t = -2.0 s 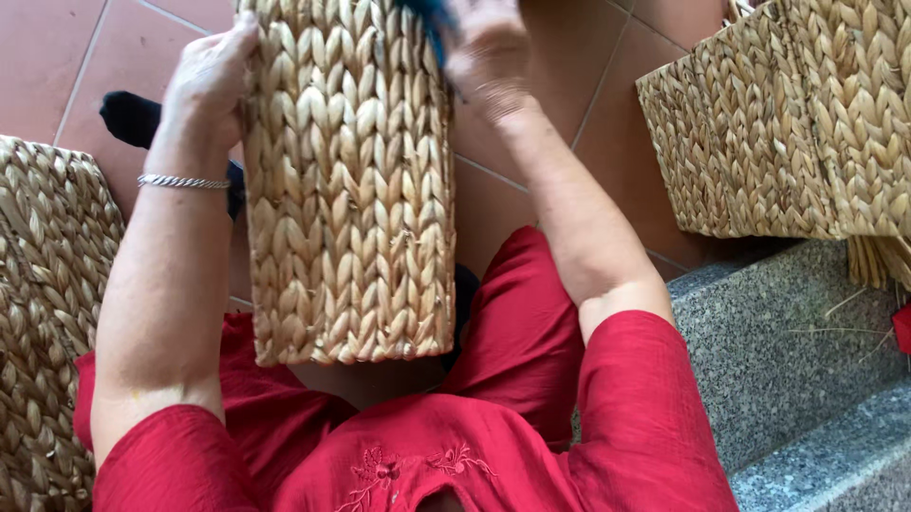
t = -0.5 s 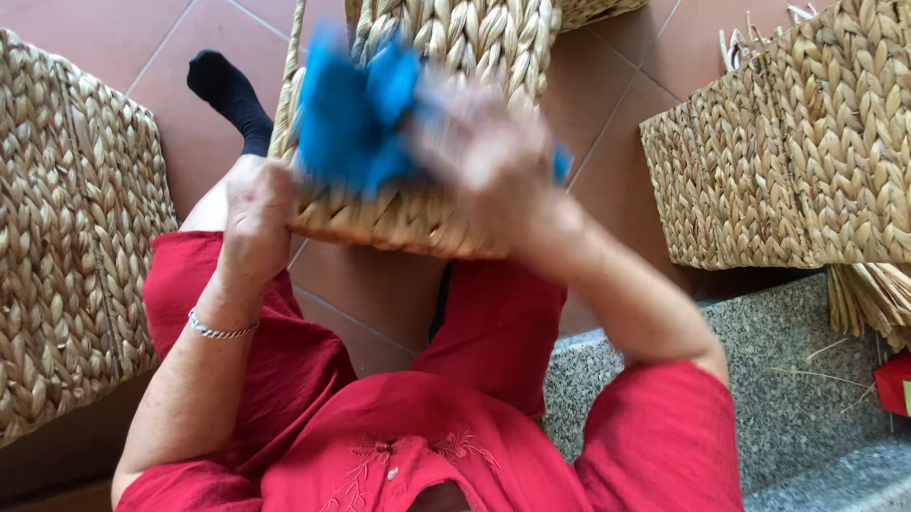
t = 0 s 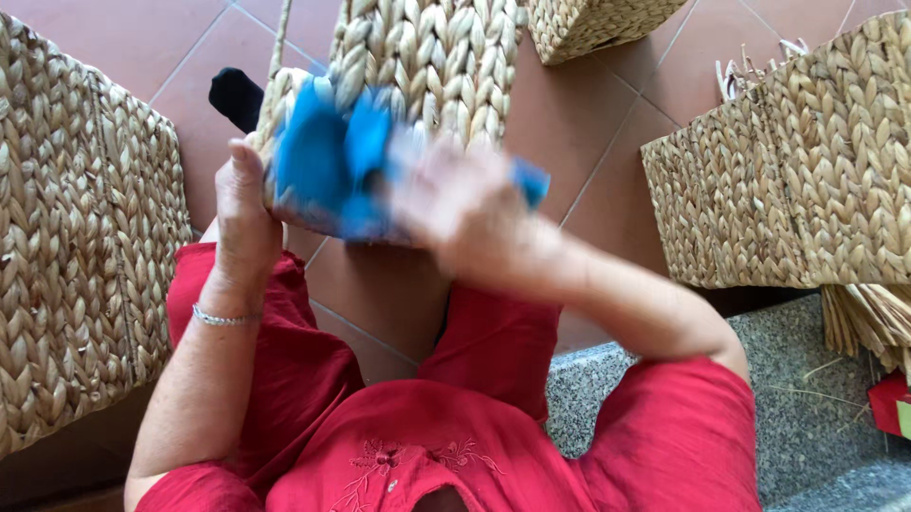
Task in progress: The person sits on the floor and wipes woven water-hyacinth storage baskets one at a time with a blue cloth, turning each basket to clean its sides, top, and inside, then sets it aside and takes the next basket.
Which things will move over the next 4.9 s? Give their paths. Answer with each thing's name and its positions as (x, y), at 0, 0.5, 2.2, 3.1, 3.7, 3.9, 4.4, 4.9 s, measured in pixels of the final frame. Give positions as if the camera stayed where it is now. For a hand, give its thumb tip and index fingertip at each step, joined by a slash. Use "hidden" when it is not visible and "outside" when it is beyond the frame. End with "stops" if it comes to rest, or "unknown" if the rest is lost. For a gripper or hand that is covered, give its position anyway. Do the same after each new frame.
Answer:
woven water-hyacinth basket: (399, 92) (395, 88) (255, 150) (409, 217) (415, 217) (423, 226) (413, 224) (405, 231)
blue cloth: (349, 159) (528, 5) (453, 192) (492, 171) (553, 166) (353, 267) (526, 197) (516, 218)
left hand: (241, 145)/(299, 133) (272, 160)/(303, 140) unknown
right hand: (427, 176)/(402, 163) (431, 1)/outside (444, 174)/(450, 168) (480, 204)/(492, 180) (532, 195)/(541, 165) (398, 290)/(380, 266) (508, 217)/(513, 189) (523, 234)/(525, 204)

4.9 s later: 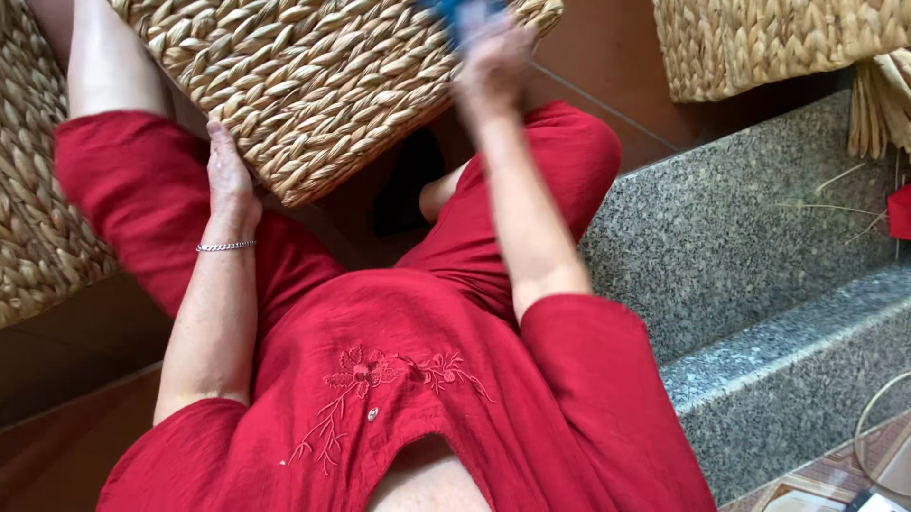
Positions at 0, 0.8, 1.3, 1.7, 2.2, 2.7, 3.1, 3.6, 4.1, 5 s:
woven water-hyacinth basket: (327, 60) (365, 60) (383, 55) (362, 47) (357, 76) (357, 64) (345, 64) (352, 75) (339, 84) (365, 26)
blue cloth: (463, 14) (261, 22) (120, 28) (278, 12) outside (282, 143) outside (378, 51) (563, 26) outside
left hand: (202, 98)/(234, 80) (272, 151)/(259, 129) (267, 165)/(259, 143) (268, 151)/(258, 128) (259, 154)/(253, 131) (249, 147)/(255, 132) (248, 130)/(245, 104) (245, 141)/(249, 128) (244, 88)/(235, 81) (315, 179)/(270, 142)

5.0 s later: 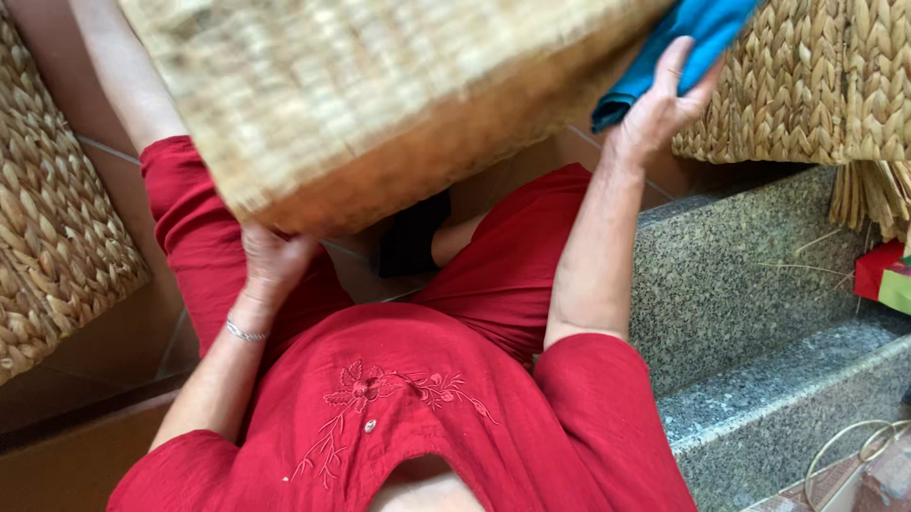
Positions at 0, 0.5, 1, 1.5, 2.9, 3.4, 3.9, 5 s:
woven water-hyacinth basket: (391, 78) (404, 110) (420, 136) (400, 123) (444, 139) (444, 127) (431, 130) (426, 115)
blue cloth: (680, 50) (332, 221) (671, 60) (467, 108) (415, 88) (311, 154) hidden (334, 205)
left hand: (324, 218)/(281, 182) (330, 258)/(314, 228) (315, 208)/(211, 152) (282, 189)/(205, 145) (264, 147)/(273, 157) (254, 139)/(269, 165) (267, 144)/(282, 151) (297, 85)/(301, 100)
right hand: (681, 38)/(711, 20) (395, 258)/(367, 235) (642, 97)/(670, 64) (515, 178)/(506, 148) (470, 132)/(466, 107) (361, 194)/(342, 172) unknown

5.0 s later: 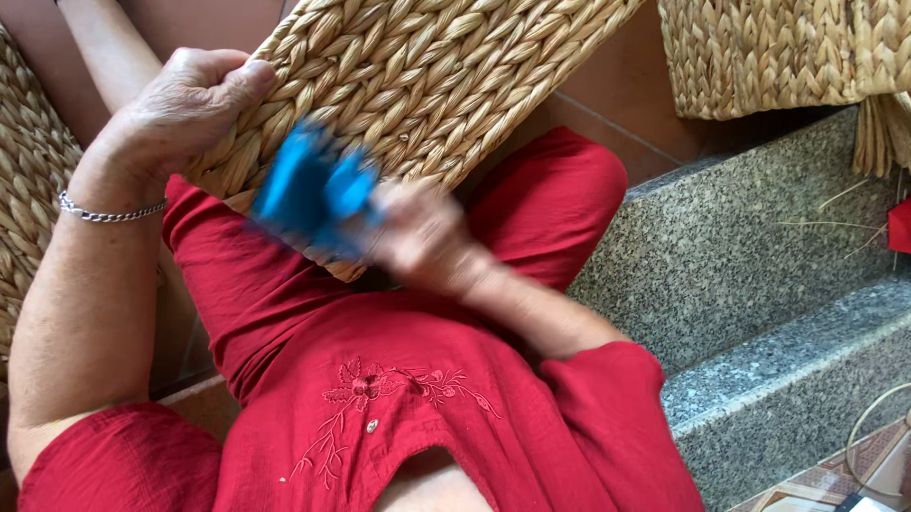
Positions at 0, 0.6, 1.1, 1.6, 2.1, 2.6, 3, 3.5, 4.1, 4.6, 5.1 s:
woven water-hyacinth basket: (406, 92) (392, 84) (377, 88) (382, 88) (419, 92) (405, 106) (401, 57) outside outside outside (394, 3)
blue cloth: (316, 192) (321, 166) (587, 8) (353, 102) (284, 152) (512, 23) (354, 117) outside outside (363, 48) (356, 35)
left hand: (268, 73)/(277, 90) (230, 32)/(229, 48) (241, 24)/(253, 48) (215, 28)/(227, 63) (207, 99)/(226, 131) (234, 111)/(239, 158) (179, 61)/(195, 71) (225, 30)/(209, 26) (248, 31)/(233, 41) (238, 41)/(229, 56) (255, 51)/(244, 70)
right hand: (385, 221)/(361, 201) (377, 206)/(354, 186) (559, 12)/outside (407, 162)/(386, 140) (343, 194)/(328, 159) outside (416, 165)/(395, 143) (459, 80)/(452, 26) outside (423, 97)/(385, 69) (400, 112)/(375, 74)

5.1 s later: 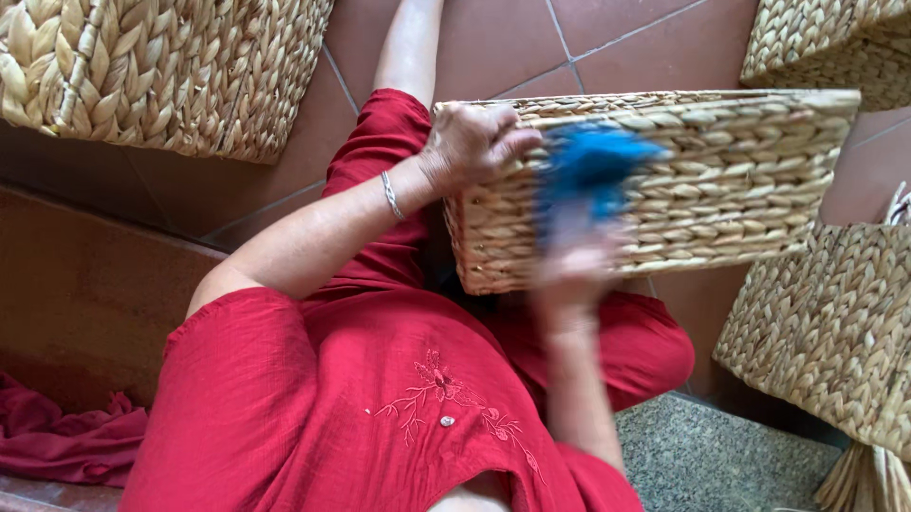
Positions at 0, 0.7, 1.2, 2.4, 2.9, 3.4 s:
woven water-hyacinth basket: (643, 185) (599, 205) (588, 237) (584, 173) (568, 196) (559, 203)
blue cloth: (591, 174) (672, 199) (750, 252) (661, 263) (536, 241) (708, 274)
left hand: (533, 134)/(507, 133) (490, 111)/(472, 135) (496, 169)/(477, 184) (503, 273)/(497, 256) (468, 189)/(451, 141) (483, 186)/(464, 137)
right hand: (571, 235)/(582, 204) (627, 242)/(651, 224) (729, 264)/(771, 256) (643, 295)/(676, 286) (527, 290)/(532, 258) (692, 276)/(717, 262)

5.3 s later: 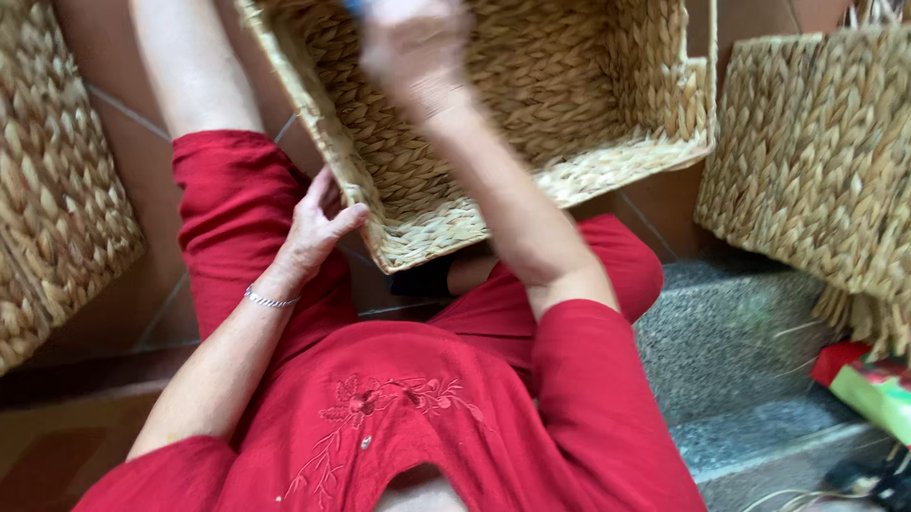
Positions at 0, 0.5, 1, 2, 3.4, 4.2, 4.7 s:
woven water-hyacinth basket: (498, 100) (461, 111) (464, 109) (431, 125) (419, 101) (415, 122) (410, 118)
blue cloth: hidden hidden hidden (509, 177) (694, 167) (610, 194) (602, 191)
left hand: (370, 205)/(345, 146) (357, 213)/(341, 162) (369, 201)/(350, 144) (354, 195)/(343, 151) (267, 162)/(268, 145) (607, 87)/(631, 73) (586, 105)/(636, 99)

